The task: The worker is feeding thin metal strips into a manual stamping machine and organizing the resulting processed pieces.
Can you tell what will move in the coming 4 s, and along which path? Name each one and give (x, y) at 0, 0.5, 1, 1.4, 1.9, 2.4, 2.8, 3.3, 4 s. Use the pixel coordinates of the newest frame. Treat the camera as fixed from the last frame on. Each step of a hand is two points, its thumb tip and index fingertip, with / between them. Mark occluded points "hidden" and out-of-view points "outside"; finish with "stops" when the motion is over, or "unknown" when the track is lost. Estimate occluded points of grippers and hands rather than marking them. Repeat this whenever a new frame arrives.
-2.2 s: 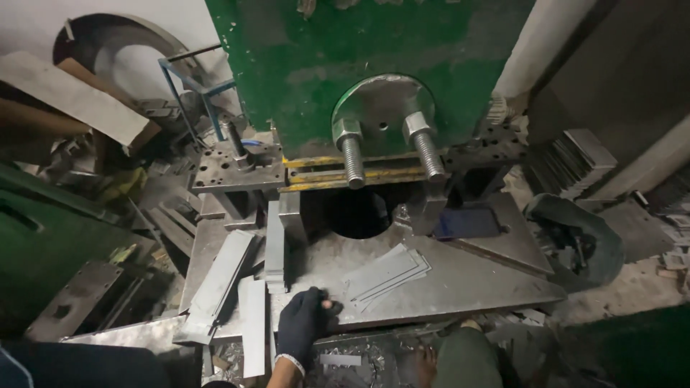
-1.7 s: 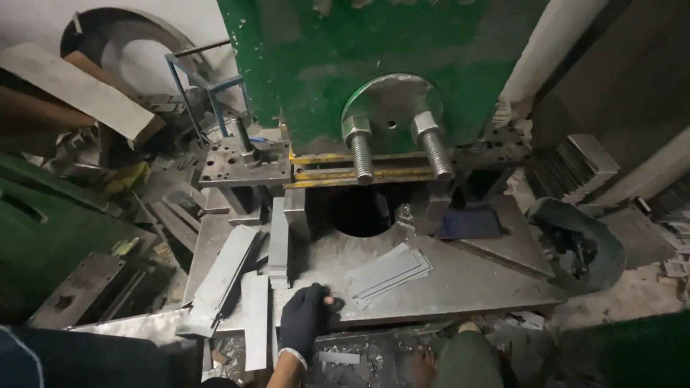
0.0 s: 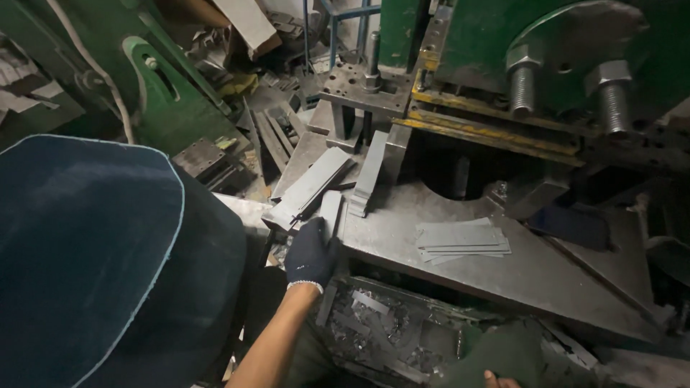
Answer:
narrow metal strip: hidden (329, 257) (357, 261) (423, 263) (506, 169) (527, 169) (529, 167) (531, 175) (499, 215)
left hand: (335, 240)/(318, 221) (327, 280)/(332, 281) (352, 309)/(354, 314) (394, 314)/(400, 317) (368, 324)/(376, 326) (348, 319)/(353, 323) (348, 314)/(354, 317) (339, 314)/(345, 315) (370, 280)/(377, 285)

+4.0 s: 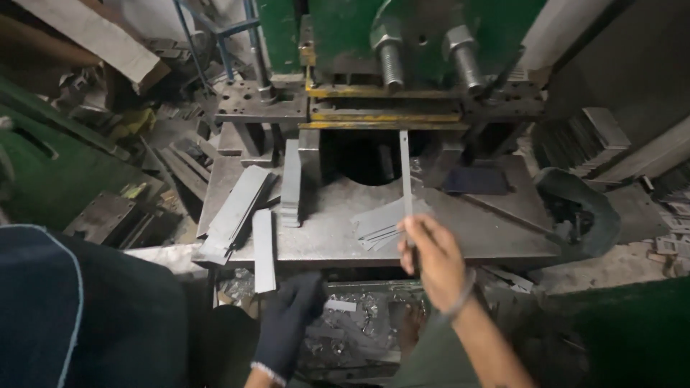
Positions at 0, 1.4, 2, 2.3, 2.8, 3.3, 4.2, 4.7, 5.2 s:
narrow metal strip: (406, 189) (355, 262) hidden hidden hidden hidden hidden hidden hidden
small stack of metal blanks: (263, 250) (263, 250) (263, 250) (263, 250) (253, 233) (252, 238) (256, 254) stops
flat gray metal blank: hidden hidden hidden hidden hidden hidden (249, 261) (355, 220) (383, 122)
left hand: (311, 286)/(321, 287) (339, 259)/(348, 248) (221, 191)/(220, 186) (269, 242)/(259, 233) (261, 256)/(243, 237) (260, 260)/(235, 240) (215, 295)/(221, 289) (310, 224)/(305, 222) (342, 197)/(341, 199)
right hand: (409, 221)/(398, 225) (371, 302)/(364, 304) (400, 327)/(390, 325) (396, 334)/(387, 330) (381, 341)/(372, 341) (380, 345)/(373, 345) (373, 336)/(365, 337) (364, 232)/(360, 233) (394, 131)/(395, 132)

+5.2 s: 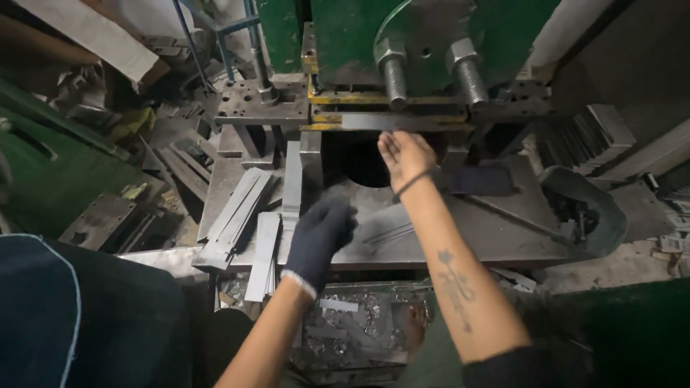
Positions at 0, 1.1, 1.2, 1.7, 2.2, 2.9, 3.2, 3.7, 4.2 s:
flat gray metal blank: (386, 122) (385, 117) (384, 116) (381, 121) (384, 119) (379, 134) (377, 142) (384, 224) (384, 224)
flat gray metal blank: hidden hidden hidden hidden hidden hidden hidden (256, 259) (337, 235)
left hand: (346, 200)/(345, 201) (250, 293)/(255, 288) (246, 302)/(252, 287) (248, 308)/(250, 299) (249, 300)/(254, 290) (245, 306)/(249, 298) (237, 298)/(245, 298) (238, 295)/(233, 293) (305, 258)/(307, 257)
right hand: (397, 131)/(398, 131) (400, 122)/(401, 122) (399, 123)/(400, 123) (397, 123)/(394, 124) (398, 121)/(395, 126) (395, 119)/(393, 119) (401, 141)/(399, 143) (390, 241)/(392, 242) (346, 243)/(347, 242)

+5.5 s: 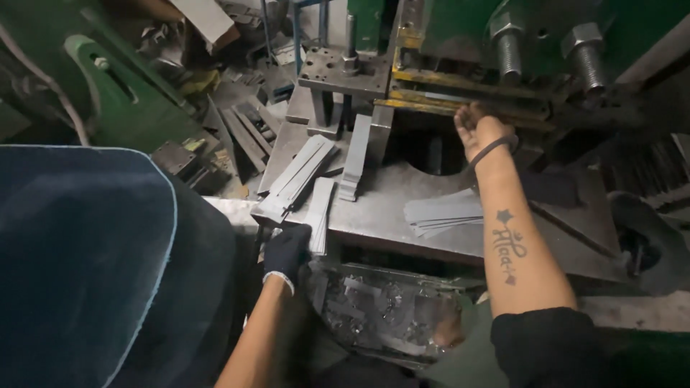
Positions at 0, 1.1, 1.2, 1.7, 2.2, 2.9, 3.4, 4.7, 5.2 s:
small stack of metal blanks: (319, 216) (371, 242) (379, 221) (382, 206) (390, 199) (384, 196) (384, 199) (389, 209) (388, 205)
flat gray metal blank: (458, 100) (460, 105) (461, 107) (461, 107) (463, 109) (467, 139) (472, 163) (462, 222) (462, 222)
left hand: (306, 240)/(306, 243) (357, 263)/(358, 268) (370, 247)/(364, 256) (370, 229)/(352, 245) (390, 235)/(363, 215) (365, 221)/(359, 214) (362, 226)/(357, 213) (366, 231)/(358, 226) (370, 233)/(360, 218)
right hand: (476, 115)/(476, 110) (469, 119)/(471, 113) (471, 119)/(469, 113) (472, 119)/(470, 114) (470, 125)/(469, 116) (469, 126)/(476, 119) (468, 173)/(476, 173) unknown

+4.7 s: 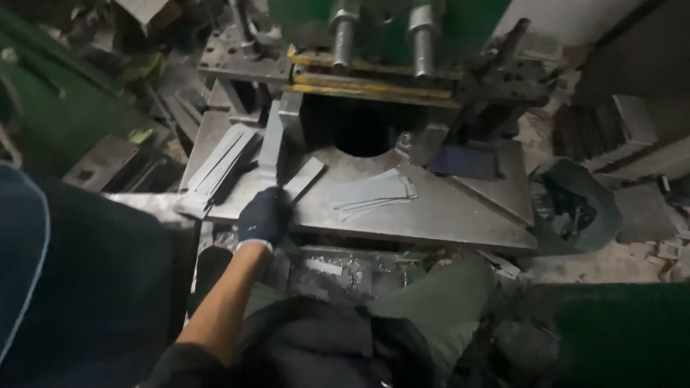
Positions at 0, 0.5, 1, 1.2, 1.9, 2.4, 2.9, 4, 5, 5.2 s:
flat gray metal blank: hidden hidden hidden hidden (286, 178) (316, 173) (337, 83) (349, 81) (346, 102) (346, 106)
flat gray metal blank: hidden hidden hidden hidden hidden (310, 167) (306, 181) stops
left hand: (286, 205)/(280, 200) (288, 206)/(279, 193) (281, 206)/(275, 194) (275, 206)/(272, 192) (275, 197)/(273, 192) (297, 192)/(297, 195) (289, 190)/(298, 191) stops

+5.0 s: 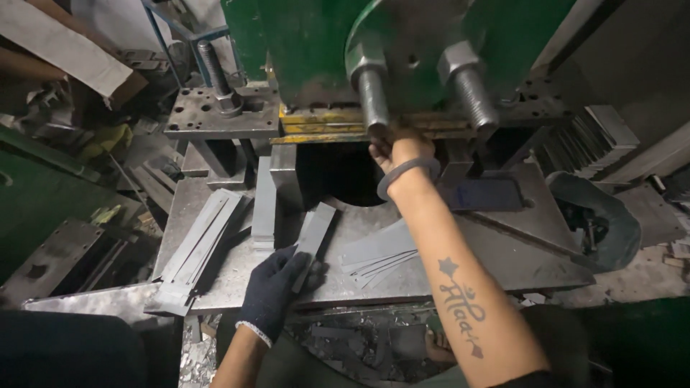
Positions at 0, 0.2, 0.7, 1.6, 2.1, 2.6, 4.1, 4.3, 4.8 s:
flat gray metal blank: (379, 149) (381, 154) (374, 244) (374, 244) (374, 244) (374, 244) (374, 244) hidden hidden
flat gray metal blank: (312, 241) (311, 242) (313, 241) (376, 125) (370, 118) (369, 119) (390, 205) (393, 241) (392, 238)
left hand: (301, 258)/(308, 251) (299, 260)/(307, 256) (297, 262)/(306, 257) (299, 258)/(311, 258) (299, 257)/(311, 257) (297, 257)/(309, 256) (301, 259)/(309, 257) (305, 262)/(309, 258) (301, 273)/(300, 249)
right hand: (396, 125)/(390, 124) (399, 164)/(393, 164) (397, 246)/(396, 253) (384, 138)/(384, 139) (386, 124)/(387, 123) (387, 126)/(386, 126) (402, 214)/(400, 216) (404, 249)/(402, 249) (404, 254)/(400, 260)

